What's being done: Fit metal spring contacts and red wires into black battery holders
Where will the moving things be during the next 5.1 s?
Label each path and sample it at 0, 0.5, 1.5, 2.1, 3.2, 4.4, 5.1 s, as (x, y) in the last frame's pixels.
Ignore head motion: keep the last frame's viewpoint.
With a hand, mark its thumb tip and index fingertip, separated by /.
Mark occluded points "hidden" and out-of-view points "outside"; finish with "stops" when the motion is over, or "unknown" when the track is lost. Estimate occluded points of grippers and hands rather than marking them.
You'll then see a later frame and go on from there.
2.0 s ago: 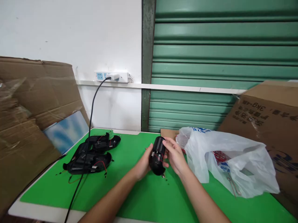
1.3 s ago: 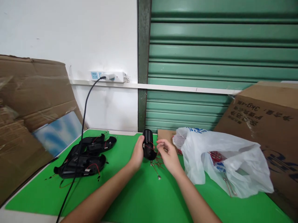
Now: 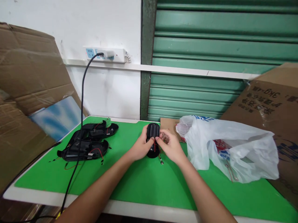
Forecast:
black battery holder: (153, 140) (153, 139) (145, 133) (149, 135) (141, 131) (153, 140) (153, 139)
red wire with metal spring contact: hidden hidden hidden hidden (155, 151) (154, 141) (154, 140)
left hand: (157, 138)/(154, 125) (153, 137)/(153, 125) (139, 125)/(149, 126) (143, 128)/(151, 126) (135, 123)/(144, 124) (152, 133)/(157, 132) (150, 132)/(156, 127)
right hand: (156, 138)/(156, 135) (156, 136)/(156, 133) (163, 140)/(161, 137) (160, 138)/(159, 136) (159, 154)/(159, 155) (157, 140)/(156, 140) (158, 138)/(156, 139)

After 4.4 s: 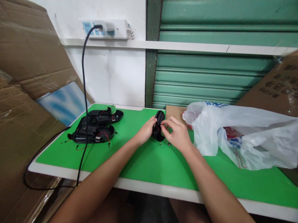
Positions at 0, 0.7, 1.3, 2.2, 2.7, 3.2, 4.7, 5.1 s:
red wire with metal spring contact: (160, 127) (160, 126) (162, 126) (162, 131) (162, 131) (162, 129) (162, 136) (160, 135)
left hand: (158, 118)/(163, 117) (155, 117)/(161, 113) (154, 117)/(159, 112) (162, 123)/(160, 119) (161, 124)/(159, 119) (163, 125)/(162, 113) (161, 125)/(157, 108) (160, 125)/(158, 107)
right hand: (163, 125)/(161, 125) (163, 124)/(162, 125) (163, 122)/(165, 113) (161, 125)/(161, 120) (161, 125)/(160, 120) (163, 122)/(162, 115) (161, 127)/(161, 121) (160, 126)/(160, 120)

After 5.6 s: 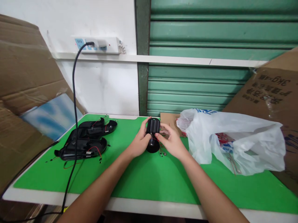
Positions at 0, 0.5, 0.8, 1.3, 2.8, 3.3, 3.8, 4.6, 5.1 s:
left hand: (153, 134)/(151, 117) (155, 131)/(150, 118) (152, 131)/(151, 119) (151, 130)/(153, 126) (148, 128)/(153, 128) (147, 125)/(152, 120) (150, 128)/(155, 121) (153, 137)/(156, 124) (155, 136)/(153, 120)
right hand: (156, 134)/(155, 125) (156, 133)/(154, 127) (156, 132)/(155, 127) (155, 133)/(157, 126) (154, 136)/(153, 137) (160, 132)/(157, 128) stops

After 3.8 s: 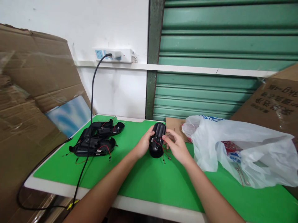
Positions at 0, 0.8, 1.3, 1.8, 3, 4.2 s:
left hand: (156, 132)/(161, 125) (159, 141)/(162, 128) (161, 140)/(159, 125) (157, 138)/(163, 127) (162, 138)/(159, 126) (154, 135)/(161, 126)

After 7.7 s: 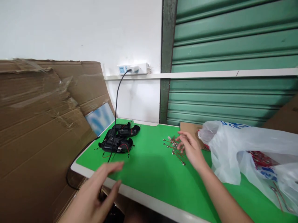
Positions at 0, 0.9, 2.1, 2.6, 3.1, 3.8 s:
black battery holder: (119, 142) (133, 129) (181, 132) (173, 138) (176, 142) (173, 140)
right hand: (179, 135)/(178, 134) (179, 135)/(177, 134) (183, 133)/(185, 132) (180, 135)/(185, 134) (180, 135)/(184, 136) (177, 141)/(177, 133)

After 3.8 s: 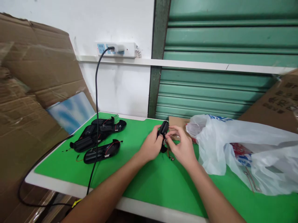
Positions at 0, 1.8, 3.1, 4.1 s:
right hand: (168, 136)/(168, 128) (168, 138)/(167, 132) (167, 137)/(167, 141) (168, 136)/(167, 137)

